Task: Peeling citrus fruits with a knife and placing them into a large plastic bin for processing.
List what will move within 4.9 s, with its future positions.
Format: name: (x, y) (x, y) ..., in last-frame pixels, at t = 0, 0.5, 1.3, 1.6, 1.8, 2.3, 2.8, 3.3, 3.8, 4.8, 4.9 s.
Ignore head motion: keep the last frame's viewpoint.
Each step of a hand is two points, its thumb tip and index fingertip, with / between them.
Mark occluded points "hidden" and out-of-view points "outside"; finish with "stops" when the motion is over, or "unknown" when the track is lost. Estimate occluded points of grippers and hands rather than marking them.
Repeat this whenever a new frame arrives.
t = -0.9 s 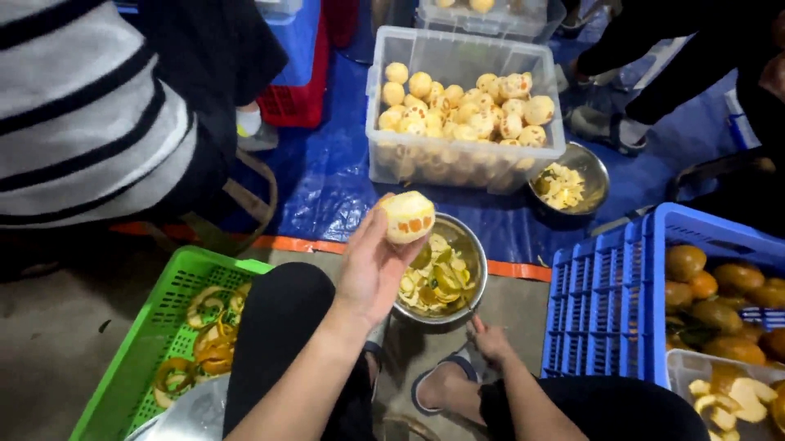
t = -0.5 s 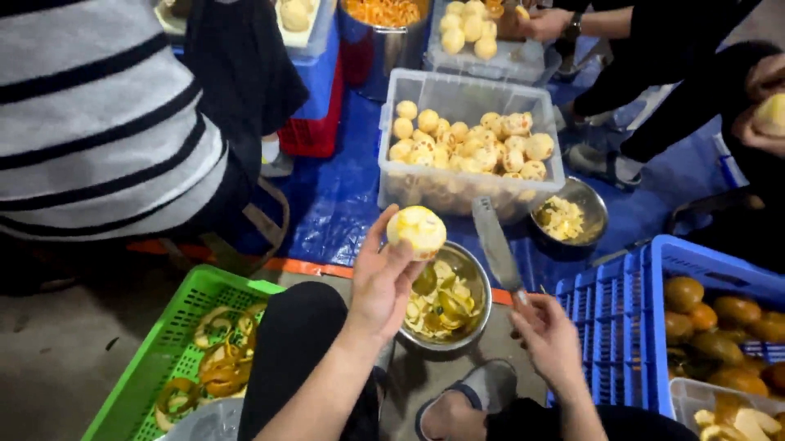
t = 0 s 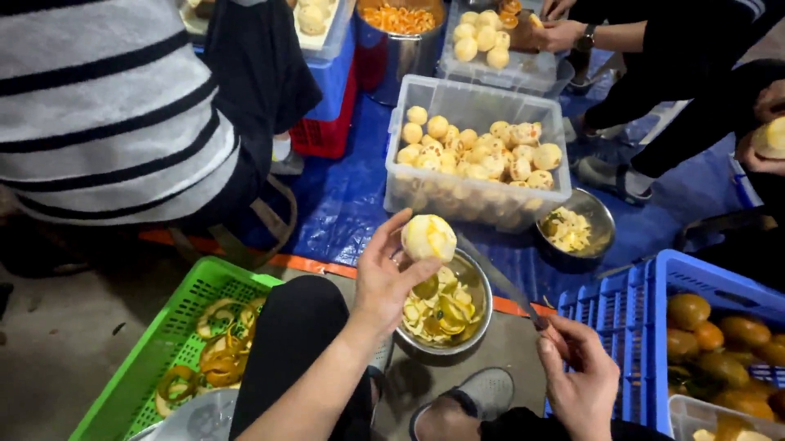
peeled pale yellow citrus fruit: (428, 239) (437, 243) (439, 248) (442, 246) (444, 245) (445, 247) (445, 255) (446, 255) (442, 250) stops
broad-bladed knife with wooden handle: (505, 288) (494, 304) (491, 301) (493, 299) (486, 297) (488, 298) (490, 302) (484, 297) (476, 290) (478, 297) (480, 299)
left hand: (438, 266)/(411, 214) (442, 276)/(425, 218) (443, 289)/(429, 222) (445, 289)/(434, 224) (443, 287)/(432, 225) (446, 287)/(434, 229) (447, 293)/(439, 234) (445, 290)/(439, 234) (446, 279)/(438, 234) (426, 260)/(436, 250) (427, 262)/(436, 251)
right hand: (543, 339)/(553, 321) (538, 345)/(553, 330) (538, 339)/(554, 334) (538, 339)/(555, 333) (534, 343)/(550, 333) (535, 349)/(551, 335) (535, 353)/(549, 337) (533, 358)/(549, 340) (521, 359)/(532, 343) (522, 364)/(524, 347) (522, 365)/(523, 347)

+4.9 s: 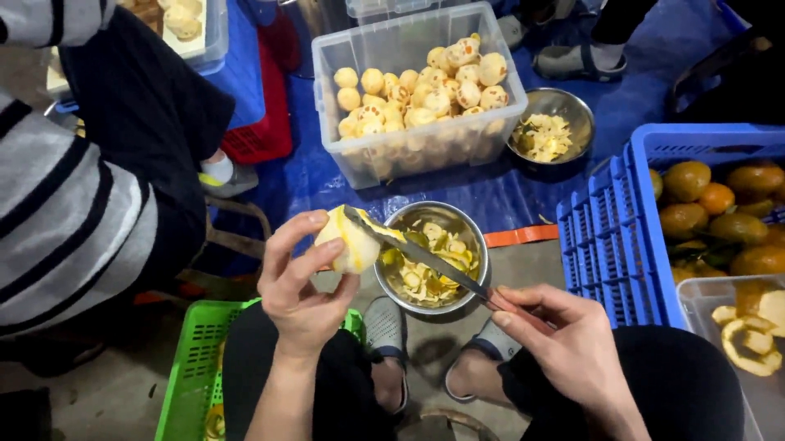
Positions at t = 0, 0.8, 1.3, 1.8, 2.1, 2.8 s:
peeled pale yellow citrus fruit: (348, 239) (335, 219) (347, 220) (342, 223) (340, 224) (367, 228)
broad-bladed knife with wooden handle: (434, 263) (496, 271) (434, 260) (412, 263) (408, 262) (429, 252)
left hand: (349, 255)/(339, 248) (348, 248)/(310, 202) (360, 255)/(318, 203) (369, 248)/(315, 223) (369, 243)/(319, 227) (393, 253)/(343, 224)
right hand: (494, 316)/(492, 296) (511, 297)/(510, 280) (485, 315)/(489, 293) (468, 318)/(479, 298) (461, 318)/(471, 298) (484, 310)/(491, 291)

